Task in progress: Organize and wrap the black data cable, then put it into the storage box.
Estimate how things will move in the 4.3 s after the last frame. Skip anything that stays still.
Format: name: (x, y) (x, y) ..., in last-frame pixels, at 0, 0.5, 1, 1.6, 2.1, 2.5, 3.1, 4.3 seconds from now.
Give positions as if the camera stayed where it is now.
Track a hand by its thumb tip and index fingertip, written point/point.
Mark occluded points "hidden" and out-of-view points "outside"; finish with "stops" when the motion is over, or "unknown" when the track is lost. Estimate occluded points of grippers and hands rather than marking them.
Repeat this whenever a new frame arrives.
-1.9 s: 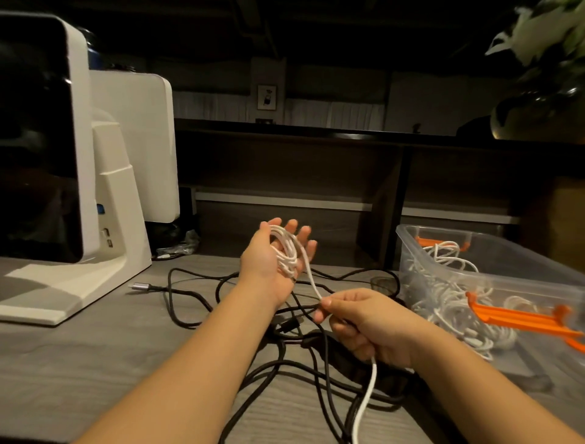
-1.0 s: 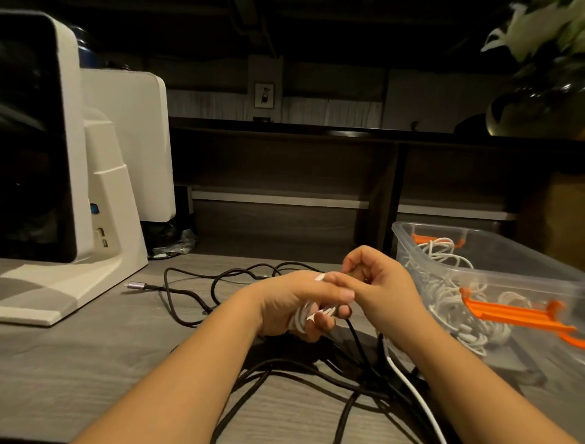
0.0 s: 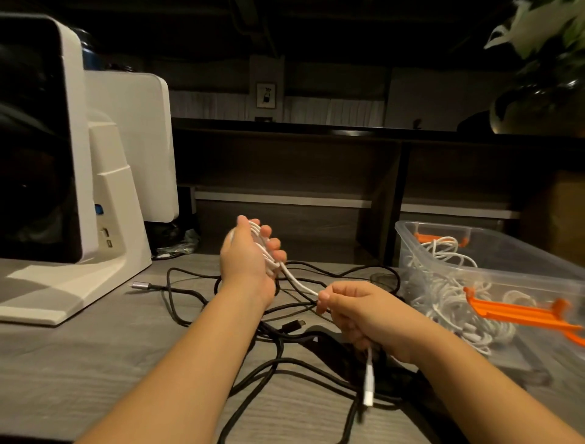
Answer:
white data cable: (265, 249) (321, 302) (322, 320) (336, 299) (306, 252) (301, 254) (335, 312) (360, 276)
left hand: (244, 216)/(262, 220) (351, 252)/(359, 298) (355, 315)/(347, 257) (354, 326)/(345, 334) (323, 253)/(323, 252) (316, 261)/(316, 259) (354, 342)/(351, 317) (376, 296)/(370, 243)
right hand: (314, 294)/(315, 317) (326, 281)/(333, 277) (325, 276)/(328, 303) (349, 261)/(348, 270) (327, 283)/(328, 300) (311, 299)/(323, 311) (326, 300)/(327, 309) (355, 256)/(352, 278)

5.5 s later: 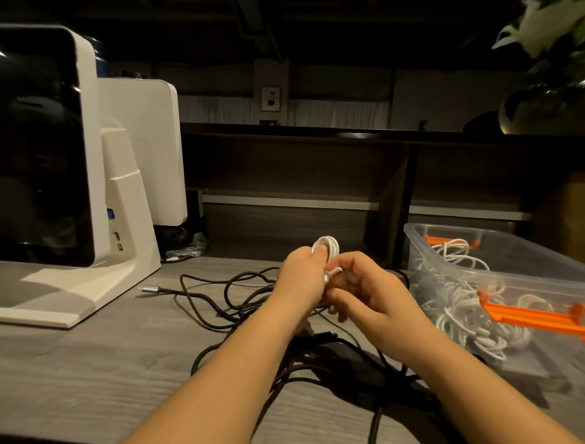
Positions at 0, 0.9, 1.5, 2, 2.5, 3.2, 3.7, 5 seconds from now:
white data cable: (326, 258) (344, 282) (351, 276) (390, 239) (477, 253) hidden hidden hidden
thin black data cable: (239, 284) (239, 284) (239, 284) (239, 284) (239, 284) (239, 284) (309, 310) (313, 264)
left hand: (320, 237)/(332, 260) (355, 254)/(352, 267) (350, 265)/(361, 261) (383, 235)/(406, 215) (466, 238)/(458, 199) (278, 235)/(295, 239) (291, 233)/(307, 251) (301, 236)/(309, 240)
right hand: (327, 290)/(320, 277) (343, 270)/(334, 261) (349, 276)/(347, 277) (393, 235)/(397, 231) (501, 242)/(484, 210) (318, 293)/(332, 298) (319, 316)/(320, 305) (325, 220)/(334, 231)

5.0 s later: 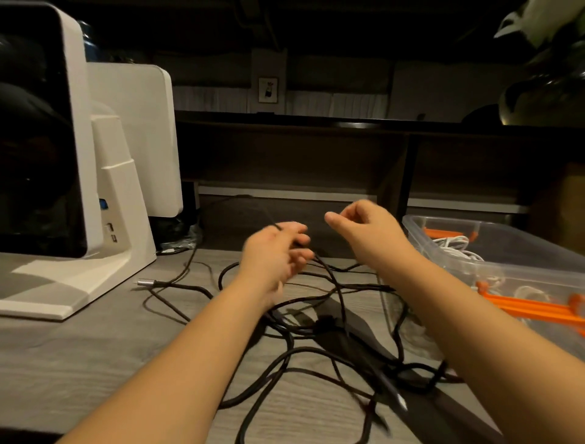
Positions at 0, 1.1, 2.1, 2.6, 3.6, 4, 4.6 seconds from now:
thin black data cable: (311, 255) (335, 243) (258, 263) (306, 303) (296, 248) (257, 242) (303, 261)
left hand: (299, 227)/(307, 231) (328, 238)/(327, 256) (234, 197)/(259, 199) (349, 285)/(350, 288) (271, 208)/(303, 210) (226, 201)/(248, 195) (293, 215)/(324, 260)
right hand: (323, 209)/(332, 221) (344, 237)/(353, 244) (310, 285)/(300, 284) (313, 268)/(321, 266) (297, 279)/(292, 292) (326, 251)/(333, 262) (300, 281)/(298, 276)

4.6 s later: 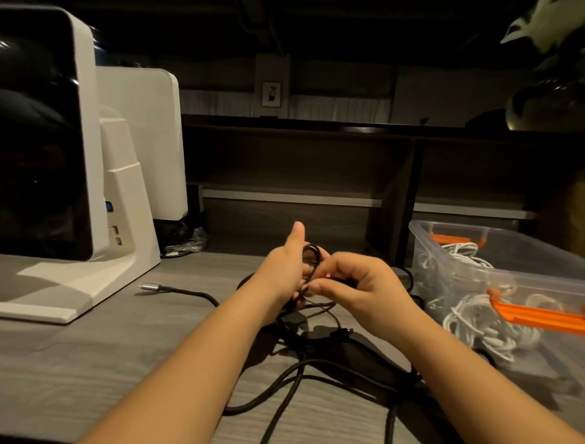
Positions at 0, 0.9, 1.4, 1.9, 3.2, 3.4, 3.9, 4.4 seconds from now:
thin black data cable: (311, 265) (320, 251) (287, 238) (263, 229) (312, 242) (302, 233) (242, 229) (251, 230)
left hand: (301, 219)/(333, 265) (313, 223)/(326, 243) (259, 197)/(288, 195) (231, 200)/(255, 190) (310, 220)/(322, 245) (289, 206)/(309, 219) (203, 204)/(228, 200) (211, 203)/(237, 201)
right hand: (308, 287)/(307, 281) (321, 281)/(310, 276) (329, 256)/(319, 255) (335, 252)/(329, 259) (328, 256)/(317, 271) (332, 250)/(325, 258) (343, 269)/(339, 271) (306, 265)/(295, 269)

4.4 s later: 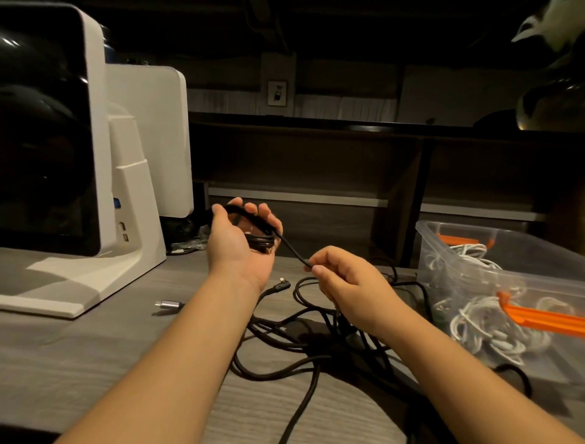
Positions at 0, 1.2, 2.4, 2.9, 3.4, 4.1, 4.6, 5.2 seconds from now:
thin black data cable: (258, 229) (326, 299) (324, 262) (301, 255) (321, 285) (363, 274) (349, 247) (320, 245)
left hand: (219, 201)/(245, 199) (362, 292)/(352, 310) (321, 254)/(329, 265) (296, 245)/(304, 254) (329, 224)/(336, 294) (372, 285)/(369, 232) (345, 234)/(351, 251) (316, 230)/(323, 242)
right hand: (313, 264)/(302, 268) (325, 276)/(319, 264) (326, 270)/(328, 277) (306, 287)/(306, 291) (317, 270)/(308, 272) (354, 259)/(344, 266) (353, 254)/(349, 265) (327, 272)/(319, 261)

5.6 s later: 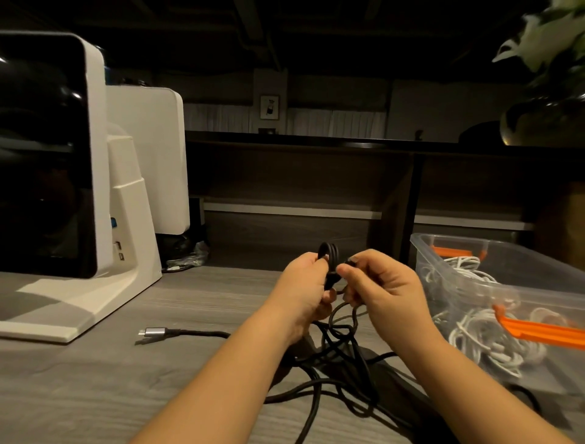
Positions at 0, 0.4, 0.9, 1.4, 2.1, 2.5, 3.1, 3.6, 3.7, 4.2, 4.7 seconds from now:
thin black data cable: (329, 265) (316, 273) (327, 283) (343, 294) (337, 302) (364, 269) (541, 204) outside outside stops
left hand: (329, 259)/(341, 267) (322, 263)/(327, 272) (337, 276)/(345, 267) (345, 294)/(353, 277) (345, 298)/(347, 286) (365, 277)/(371, 253) (443, 219)/(460, 209) (504, 267)/(511, 232) (495, 255)/(499, 220) (363, 249)/(371, 249) (302, 245)/(317, 255)
right hand: (340, 269)/(340, 278) (329, 289)/(311, 289) (342, 269)/(333, 273) (346, 285)/(340, 275) (345, 293)/(342, 294) (358, 261)/(373, 275) (446, 209)/(463, 221) (521, 251)/(532, 257) (534, 250)/(523, 230) (364, 257)/(357, 244) (300, 338)/(296, 316)

